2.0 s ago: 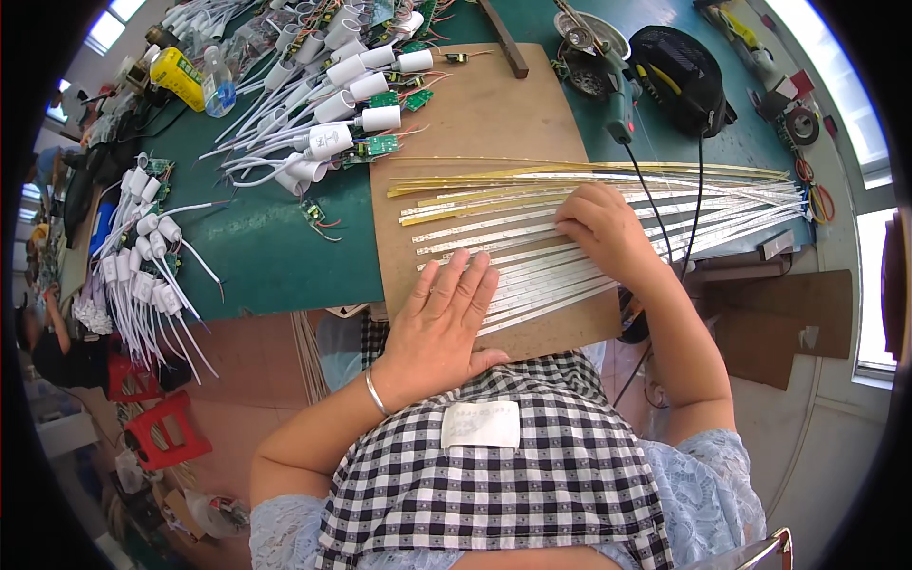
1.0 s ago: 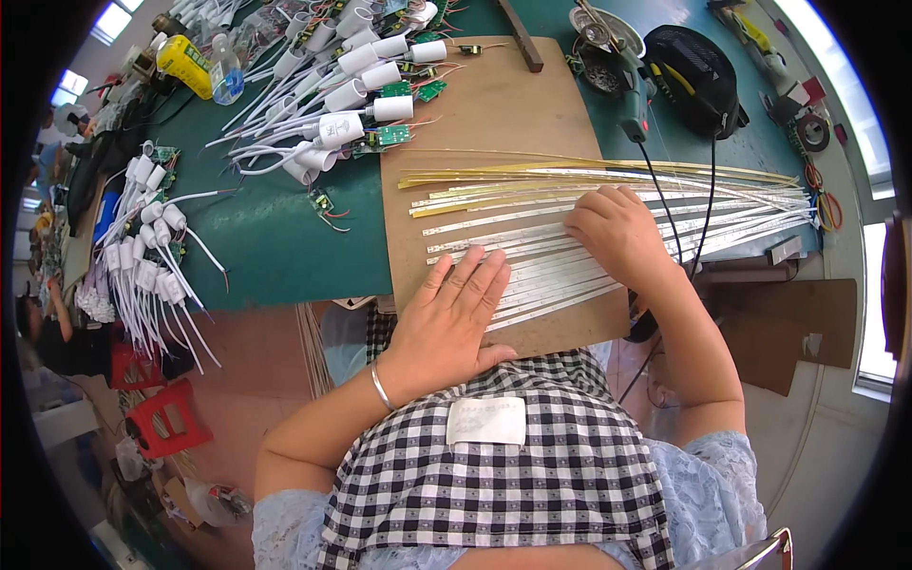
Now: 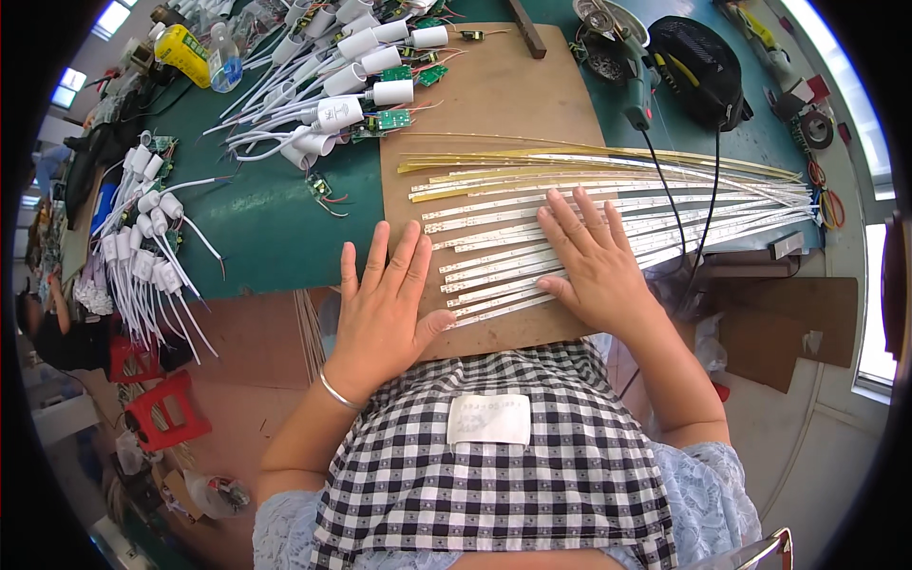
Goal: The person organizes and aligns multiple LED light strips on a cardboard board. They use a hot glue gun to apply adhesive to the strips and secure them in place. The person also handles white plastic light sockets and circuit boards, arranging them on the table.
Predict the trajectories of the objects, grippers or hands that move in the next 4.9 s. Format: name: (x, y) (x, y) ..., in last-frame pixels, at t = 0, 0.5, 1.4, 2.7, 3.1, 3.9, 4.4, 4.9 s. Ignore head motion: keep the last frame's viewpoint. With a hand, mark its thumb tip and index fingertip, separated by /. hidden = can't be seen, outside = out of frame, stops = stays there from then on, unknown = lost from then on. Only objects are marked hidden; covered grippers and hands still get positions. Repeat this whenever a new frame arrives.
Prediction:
bundle of LED strips: (598, 225) (607, 226) (594, 234) (592, 231) (590, 228) (593, 228) (587, 233) (581, 232)
left hand: (454, 314)/(419, 240) (457, 290)/(418, 210) (520, 309)/(497, 229) (521, 308)/(498, 228) (519, 309)/(497, 227) (518, 308)/(498, 225) (523, 306)/(501, 224) (525, 303)/(501, 224)
right hand: (535, 284)/(547, 210) (530, 286)/(546, 216) (551, 195)/(550, 188) (555, 193)/(550, 182) (555, 179)/(551, 171) (562, 186)/(565, 177) (569, 194)/(565, 188) (552, 192)/(551, 186)

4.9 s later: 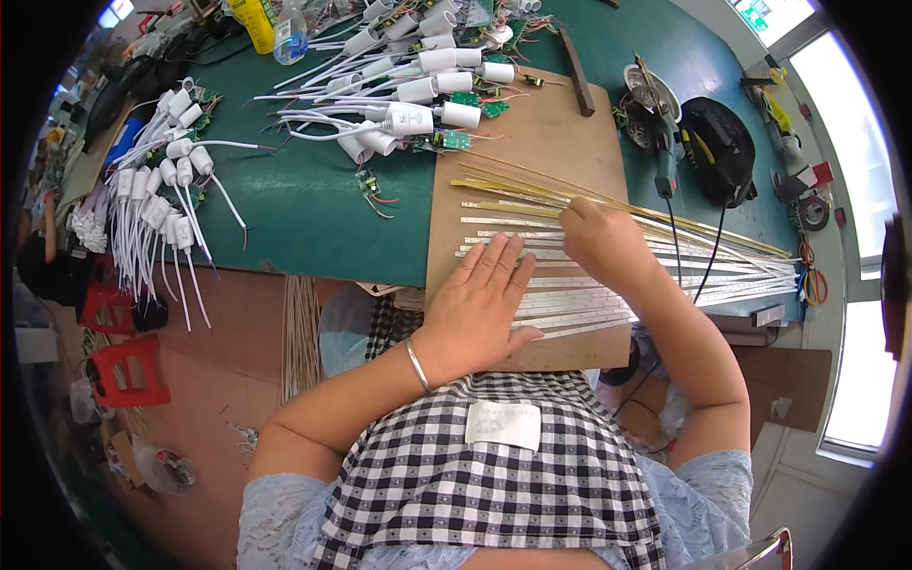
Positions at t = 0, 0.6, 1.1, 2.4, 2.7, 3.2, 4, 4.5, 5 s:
bundle of LED strips: (596, 276) (617, 262) (581, 275) (621, 261) (628, 264) (600, 287) (592, 273) (581, 274) (621, 255)
left hand: (536, 331)/(528, 256) (535, 331)/(528, 253) (533, 334)/(526, 259) (532, 335)/(525, 258) (535, 322)/(519, 232) (521, 298)/(508, 221) (525, 299)/(509, 225) stops
right hand: (574, 237)/(574, 231) (522, 237)/(515, 218) (559, 218)/(553, 212) (534, 292)/(540, 228) (534, 290)/(541, 228) (559, 228)/(552, 208) (527, 204)/(521, 194) (548, 217)/(525, 186) (548, 231)/(523, 201)

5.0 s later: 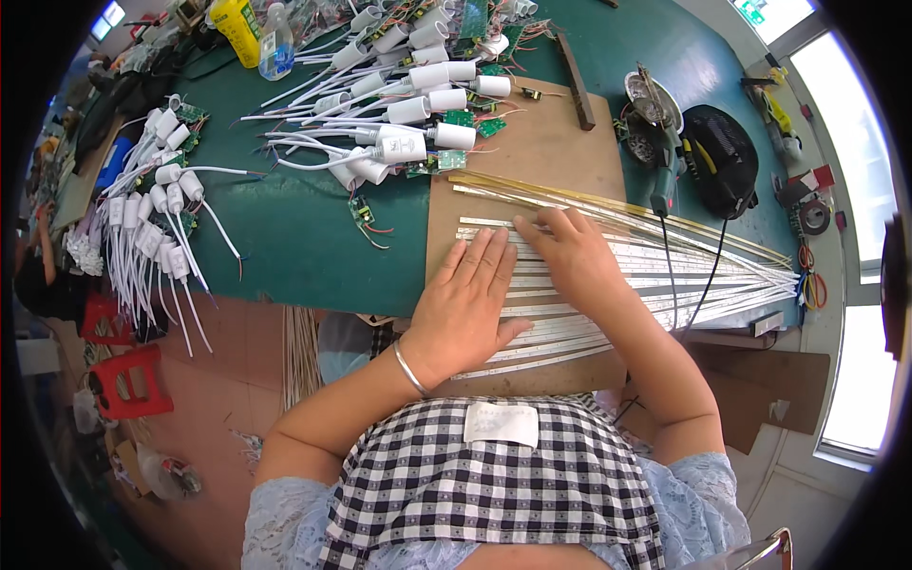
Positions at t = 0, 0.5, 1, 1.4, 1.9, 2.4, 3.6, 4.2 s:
bundle of LED strips: (620, 278) (575, 282) (580, 286) (579, 287) (591, 274) stops
left hand: (526, 324)/(507, 248) (514, 286)/(498, 215) stops
right hand: (547, 252)/(521, 222) (554, 213)/(545, 195) (558, 222)/(556, 215) (551, 229)/(548, 218) (562, 191)/(565, 183) (561, 224)/(547, 204) (556, 196)/(550, 191) (547, 198)/(544, 192)

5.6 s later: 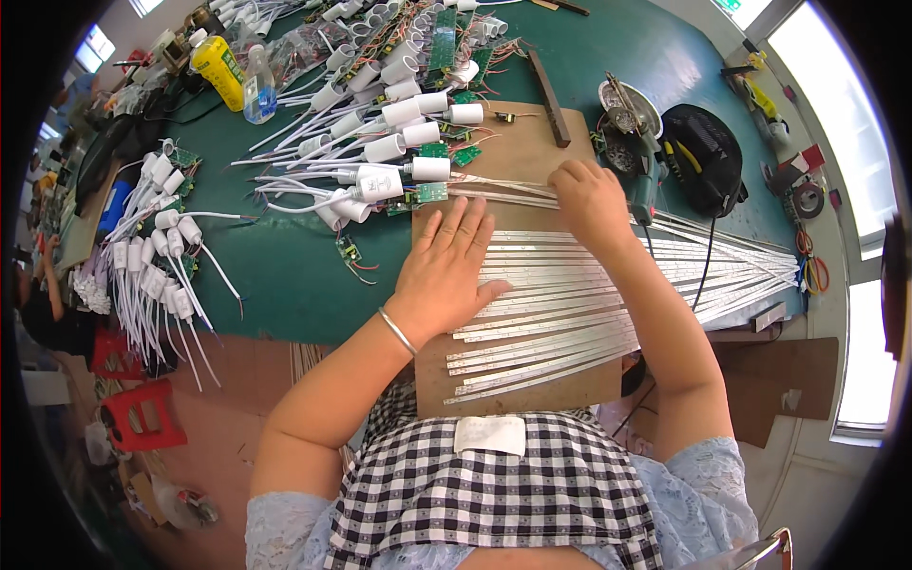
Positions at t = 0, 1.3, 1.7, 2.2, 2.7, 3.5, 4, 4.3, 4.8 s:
bundle of LED strips: (584, 288) (580, 299) (584, 293) (594, 293) (581, 292) (624, 300) (622, 284) (607, 295) (577, 311)
dark metal bar: (549, 97) (549, 97) (549, 97) (549, 97) (553, 99) (534, 300) (522, 287) (511, 307) (527, 317)
left hand: (504, 285)/(486, 216) (505, 284)/(491, 217) (505, 282)/(489, 214) (503, 282)/(486, 215) (506, 283)/(488, 218) (489, 255)/(483, 201) (466, 267)/(466, 216) (468, 298)/(464, 245) (337, 333)/(359, 263)
right hand: (563, 194)/(555, 189) (526, 250)/(532, 192) (526, 236)/(534, 185) (537, 222)/(533, 182) (550, 106)/(557, 95) (528, 311)/(548, 267) (507, 300)/(517, 249) (502, 325)/(513, 274) (506, 418)/(526, 339)

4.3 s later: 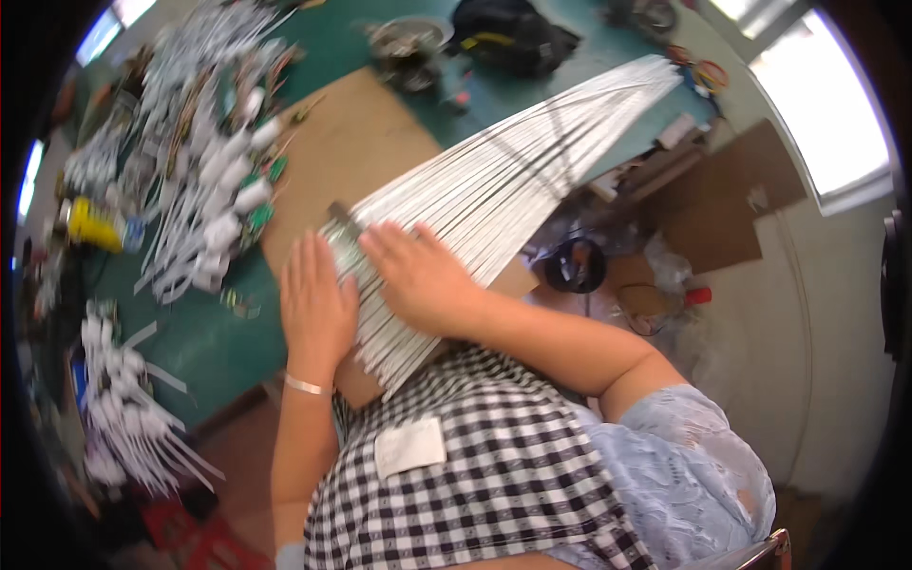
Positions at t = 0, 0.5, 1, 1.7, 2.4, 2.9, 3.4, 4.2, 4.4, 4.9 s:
bundle of LED strips: (477, 202) (445, 222) (451, 217) stops
brown cardboard board: (385, 214) (385, 214) (387, 217) (385, 229) (361, 241) stops
green soldering / glue gun: (445, 74) (445, 74) (445, 74) (445, 74) (477, 59) (631, 52) hidden hidden hidden (533, 243)
white light socket with circuit board: (221, 231) (221, 231) (221, 231) (221, 231) (235, 237) (235, 337) (230, 326) hidden hidden hidden
left hand: (349, 280)/(319, 238) (227, 362)/(231, 300) (356, 365)/(334, 337) (401, 393)/(387, 357) (236, 256)/(231, 219) (251, 351)/(235, 312) (276, 294)/(273, 294) (412, 275)/(400, 270) (442, 292)/(439, 289) (401, 396)/(394, 399)
right hand: (388, 285)/(370, 235) (433, 367)/(395, 283) (440, 364)/(402, 339) (461, 355)/(428, 336) (447, 62)/(469, 78) (629, 7)/(616, 6) (718, 127)/(728, 116) (346, 353)/(357, 328) (384, 332)/(399, 313) (479, 329)/(478, 326)

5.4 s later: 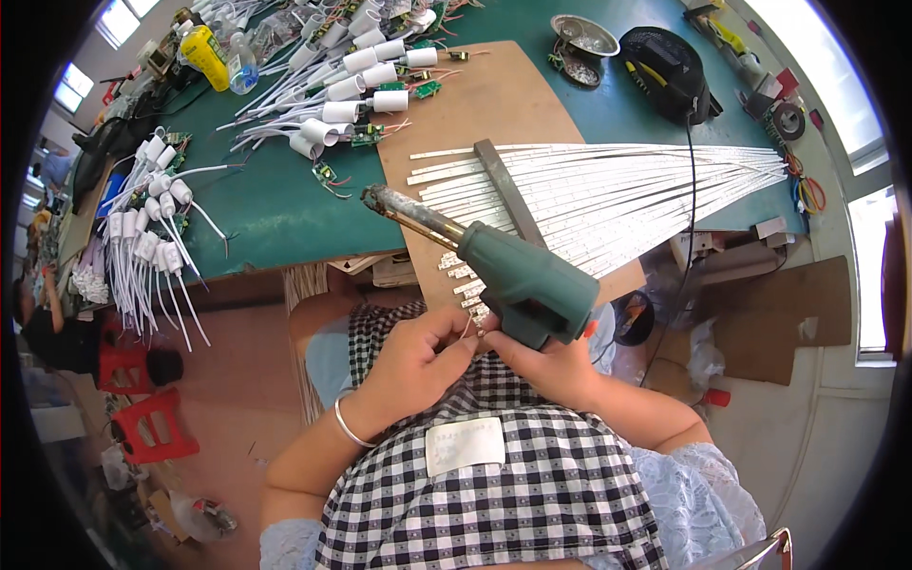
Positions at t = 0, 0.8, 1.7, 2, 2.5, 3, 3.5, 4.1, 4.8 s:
green soldering / glue gun: (520, 278) (624, 331) (626, 356) (551, 305) (544, 308) (580, 316) (627, 386) (611, 388) (618, 386)
left hand: (471, 341)/(468, 342) (431, 351)/(431, 346) (442, 349)/(438, 348) (444, 349)/(442, 346) (459, 366)/(456, 359) (445, 344)/(441, 340) (454, 354)/(448, 353) stops
right hand: (486, 342)/(490, 310) (569, 364)/(563, 341) (610, 391)/(581, 360) (532, 348)/(500, 293) (528, 350)/(496, 294) (556, 354)/(534, 302) (609, 412)/(600, 389) (597, 412)/(589, 391) (597, 412)/(590, 382)

